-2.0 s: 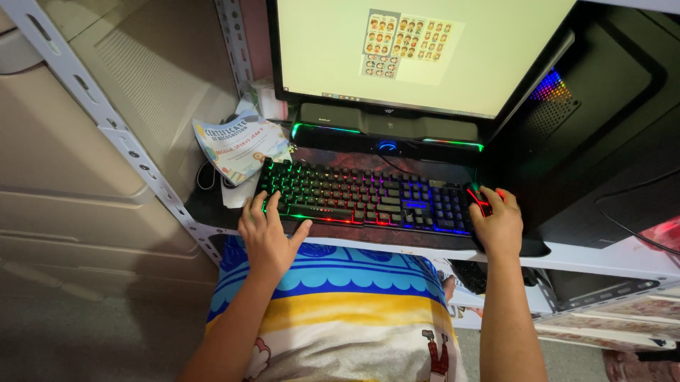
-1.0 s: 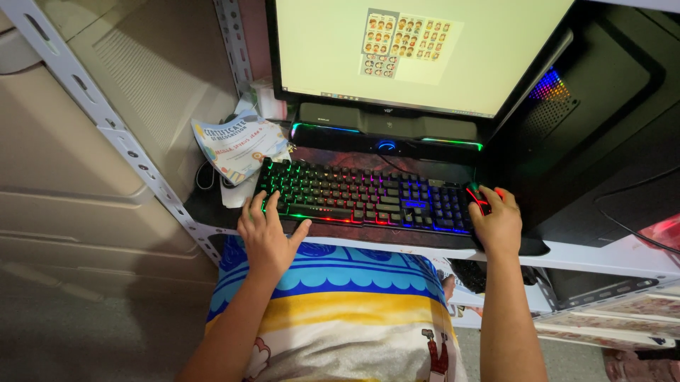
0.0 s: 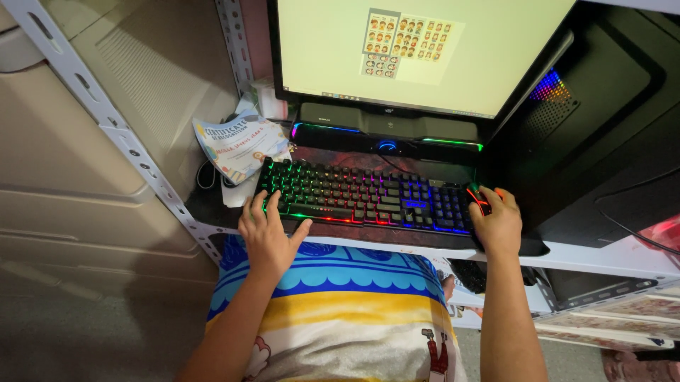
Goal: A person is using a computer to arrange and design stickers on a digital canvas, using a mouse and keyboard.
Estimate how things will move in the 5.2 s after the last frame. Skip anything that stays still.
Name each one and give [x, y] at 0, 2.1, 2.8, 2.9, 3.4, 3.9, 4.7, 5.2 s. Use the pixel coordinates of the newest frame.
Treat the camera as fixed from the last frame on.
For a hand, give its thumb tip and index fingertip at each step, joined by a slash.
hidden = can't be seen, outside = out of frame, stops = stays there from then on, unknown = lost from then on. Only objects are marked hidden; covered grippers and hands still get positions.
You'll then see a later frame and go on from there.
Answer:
black backlit gaming mouse: [480, 198] [280, 212] [471, 205] [474, 204] [476, 197] stops
left hand: [311, 220]/[279, 192] [147, 320]/[94, 309] [297, 226]/[266, 197] [299, 224]/[269, 195] [302, 218]/[271, 189] stops
right hand: [473, 205]/[481, 187] [277, 221]/[276, 205] [463, 209]/[473, 192] [467, 210]/[477, 193] [469, 203]/[479, 185] [470, 202]/[482, 184] [466, 199]/[476, 181] [466, 198]/[476, 180]

